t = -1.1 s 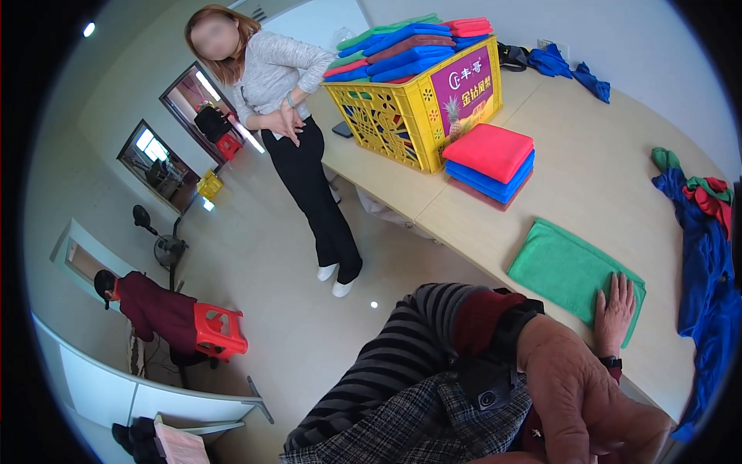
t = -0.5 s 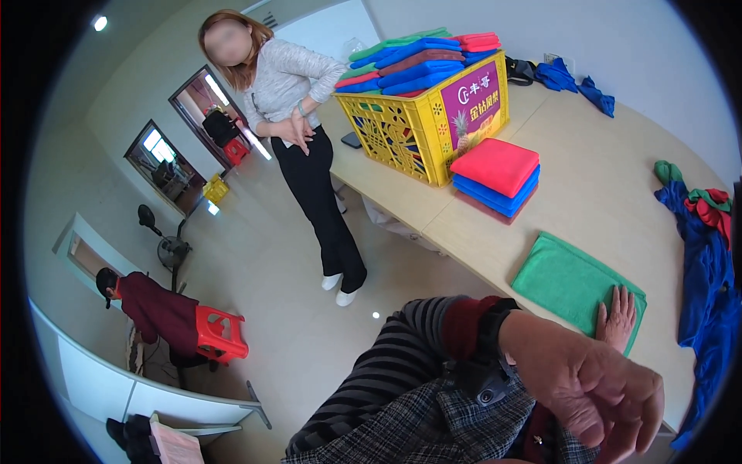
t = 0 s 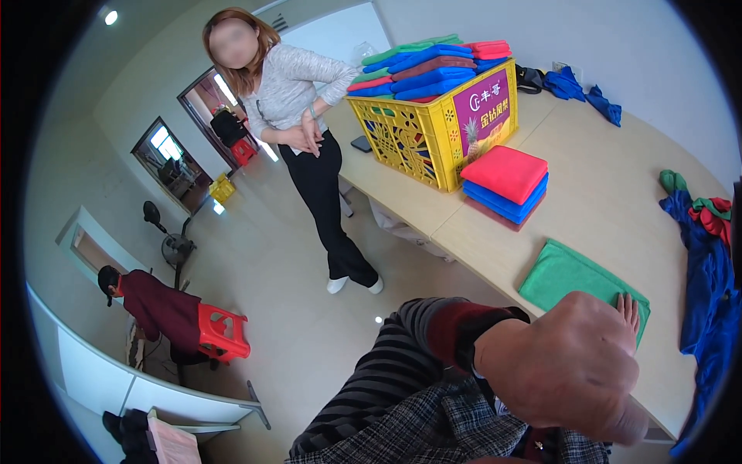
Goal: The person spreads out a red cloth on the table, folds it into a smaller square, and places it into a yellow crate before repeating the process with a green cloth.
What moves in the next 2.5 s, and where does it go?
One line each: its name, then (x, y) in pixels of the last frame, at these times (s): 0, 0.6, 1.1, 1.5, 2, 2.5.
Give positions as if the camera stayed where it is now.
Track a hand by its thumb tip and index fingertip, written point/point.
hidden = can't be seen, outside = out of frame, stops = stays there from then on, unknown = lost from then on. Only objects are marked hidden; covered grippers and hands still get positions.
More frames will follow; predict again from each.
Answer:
left hand: (608, 426)/(603, 416) (607, 452)/(602, 450) outside (607, 334)/(589, 339) (602, 319)/(594, 323) (583, 289)/(584, 268)

